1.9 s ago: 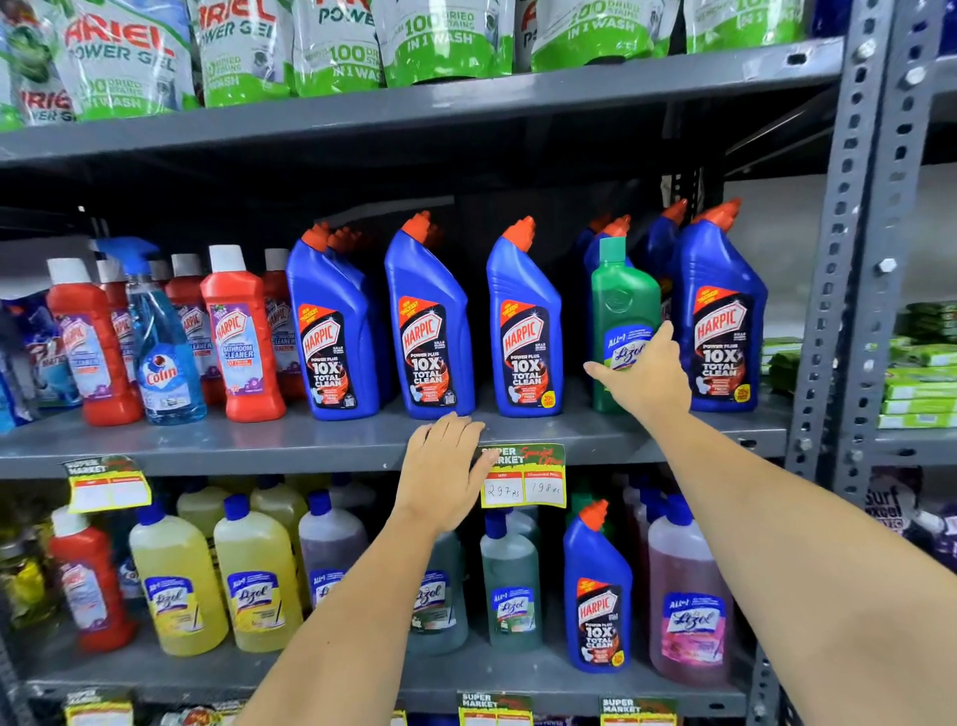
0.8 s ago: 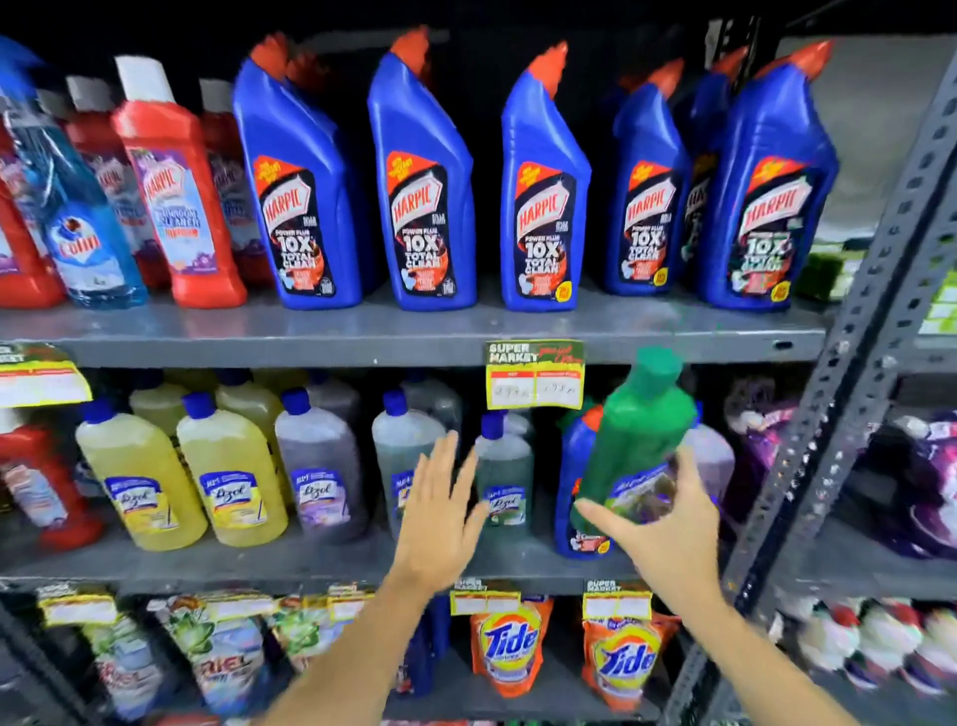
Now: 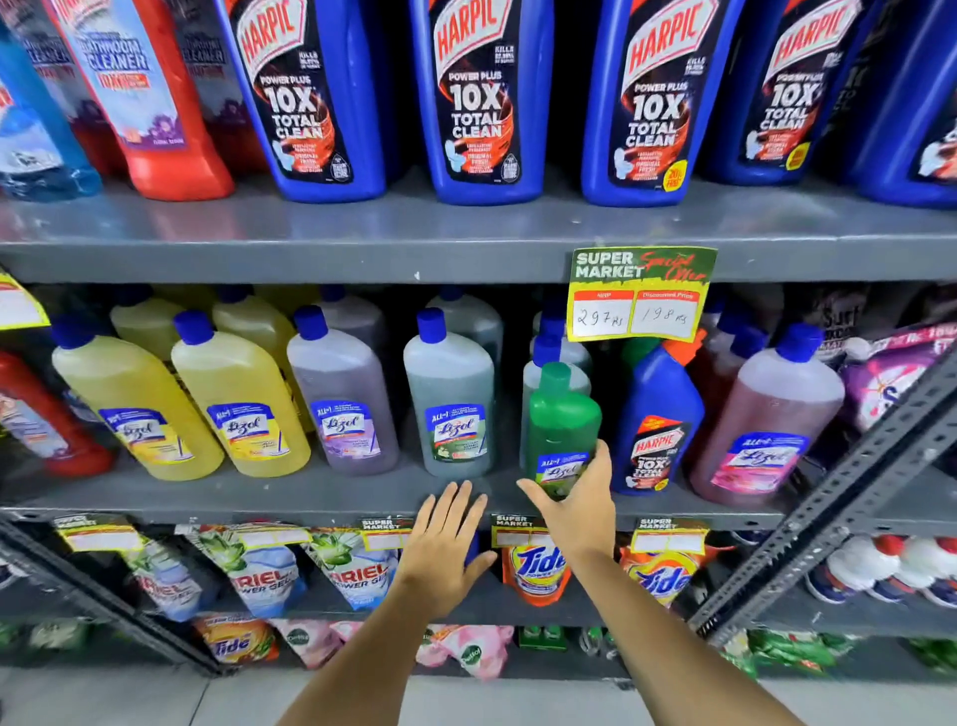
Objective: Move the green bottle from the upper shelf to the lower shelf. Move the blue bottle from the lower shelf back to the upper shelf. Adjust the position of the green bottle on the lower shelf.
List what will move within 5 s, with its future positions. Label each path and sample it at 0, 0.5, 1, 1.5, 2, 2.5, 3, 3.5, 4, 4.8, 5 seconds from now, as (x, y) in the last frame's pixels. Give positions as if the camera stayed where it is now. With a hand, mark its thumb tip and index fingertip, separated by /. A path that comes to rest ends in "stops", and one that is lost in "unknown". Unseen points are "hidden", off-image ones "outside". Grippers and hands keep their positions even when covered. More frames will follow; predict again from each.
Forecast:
green Lizol bottle: (561, 434) (561, 443) (561, 443) (561, 443) (561, 443) (561, 443) (561, 443) (561, 443) (561, 443) (640, 425) (661, 427)
blue Harpic bottle with orange cap: (656, 419) (659, 420) (691, 458) outside (883, 10) (841, 18) (835, 17) (832, 29) stops
left hand: (493, 548)/(476, 506) (493, 551)/(475, 507) (494, 549)/(480, 506) (576, 270)/(564, 195) (592, 268)/(560, 225) (592, 268)/(560, 228) (592, 265)/(558, 227) (588, 283)/(553, 222) (517, 517)/(498, 485) (504, 540)/(481, 515) (503, 539)/(480, 514)
right hand: (519, 482)/(587, 439) (624, 449)/(712, 427) (632, 497)/(700, 462) outside (784, 97)/(945, 59) (736, 145)/(894, 81) (740, 147)/(869, 83) (778, 123)/(916, 72) (564, 443)/(631, 391) (594, 465)/(660, 434) (614, 466)/(680, 437)

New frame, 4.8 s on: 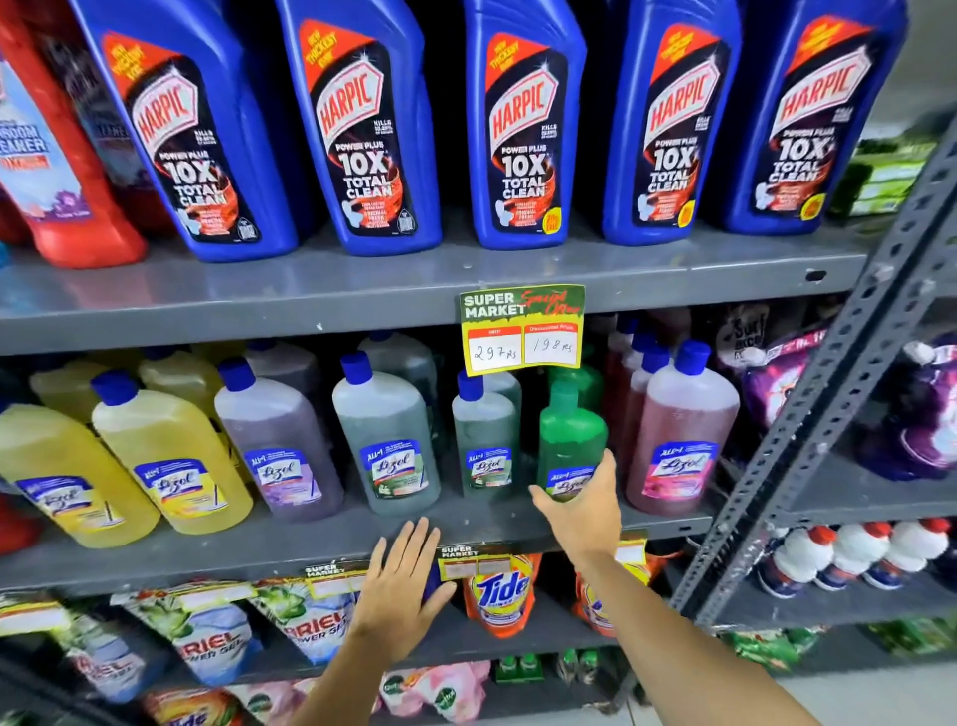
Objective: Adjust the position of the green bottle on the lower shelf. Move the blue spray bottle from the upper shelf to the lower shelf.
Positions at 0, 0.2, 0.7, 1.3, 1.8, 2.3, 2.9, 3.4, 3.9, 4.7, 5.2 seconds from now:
green Lizol bottle: (570, 445) (589, 445) (584, 438) (577, 439) hidden hidden hidden hidden hidden hidden hidden
blue Colin spray bottle: outside outside outside outside outside outside outside outside outside outside (107, 487)
left hand: (448, 572)/(429, 549) (448, 572)/(428, 549) (448, 573)/(428, 545) (407, 567)/(386, 515) outside outside outside outside outside outside/(6, 607) outside/(17, 592)
right hand: (529, 488)/(590, 452) (549, 487)/(608, 453) (544, 479)/(604, 443) (526, 499)/(572, 458) outside outside outside outside outside outside/(11, 511) (45, 517)/(121, 495)

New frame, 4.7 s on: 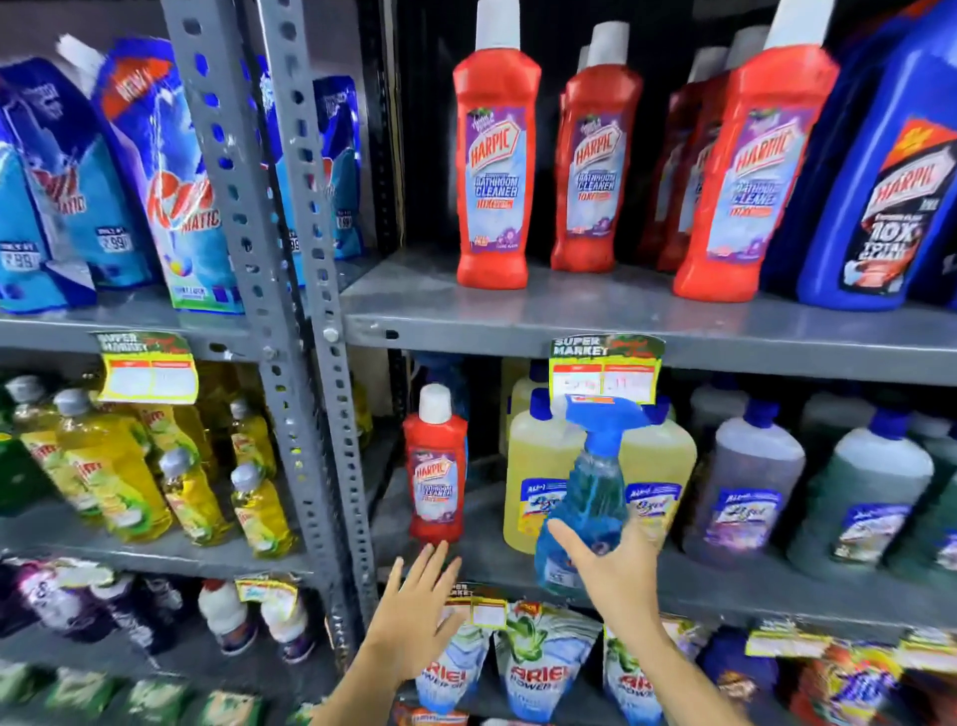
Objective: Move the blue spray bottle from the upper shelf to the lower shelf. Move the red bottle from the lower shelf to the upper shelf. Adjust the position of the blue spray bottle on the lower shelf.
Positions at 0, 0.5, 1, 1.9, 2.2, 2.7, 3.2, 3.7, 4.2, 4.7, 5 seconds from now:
red Harpic bottle with white cap: (435, 467) (435, 467) (435, 467) (445, 469) (508, 348) (618, 165) (609, 166) (603, 165) (603, 167) (603, 183) (603, 183)
left hand: (461, 598)/(447, 596) (464, 615)/(447, 582) (465, 619)/(446, 580) (464, 620)/(453, 559) (464, 564)/(458, 512) (500, 368)/(487, 314) (504, 367)/(489, 309) (503, 362)/(490, 310) (504, 358)/(490, 311) (502, 376)/(480, 310) (481, 556)/(471, 507)
right hand: (547, 525)/(582, 510) (561, 518)/(603, 509) (570, 523)/(602, 506) (441, 494)/(466, 462) (494, 413)/(517, 364) (609, 195)/(633, 165) (569, 291)/(611, 223) (579, 276)/(604, 221) (581, 271)/(609, 220) (614, 250)/(664, 211) (674, 438)/(678, 415)

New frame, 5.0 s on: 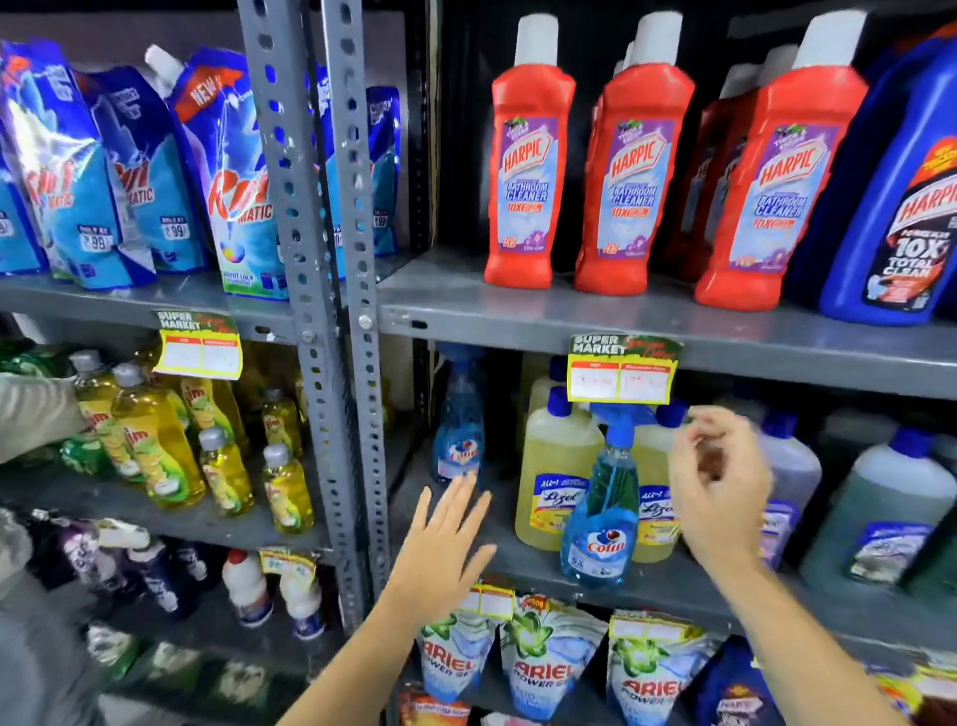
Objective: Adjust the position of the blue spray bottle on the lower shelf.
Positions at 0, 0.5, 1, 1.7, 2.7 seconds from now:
blue Colin spray bottle: (607, 501) (605, 500) (496, 484) (454, 450) (449, 450)
left hand: (493, 542)/(485, 497) (470, 594)/(459, 552) (470, 590)/(454, 550) (463, 597)/(451, 547) (464, 597)/(451, 549)
right hand: (685, 435)/(690, 414) (591, 549)/(615, 512) (485, 530)/(516, 499) (443, 501)/(474, 469) (443, 490)/(468, 442)

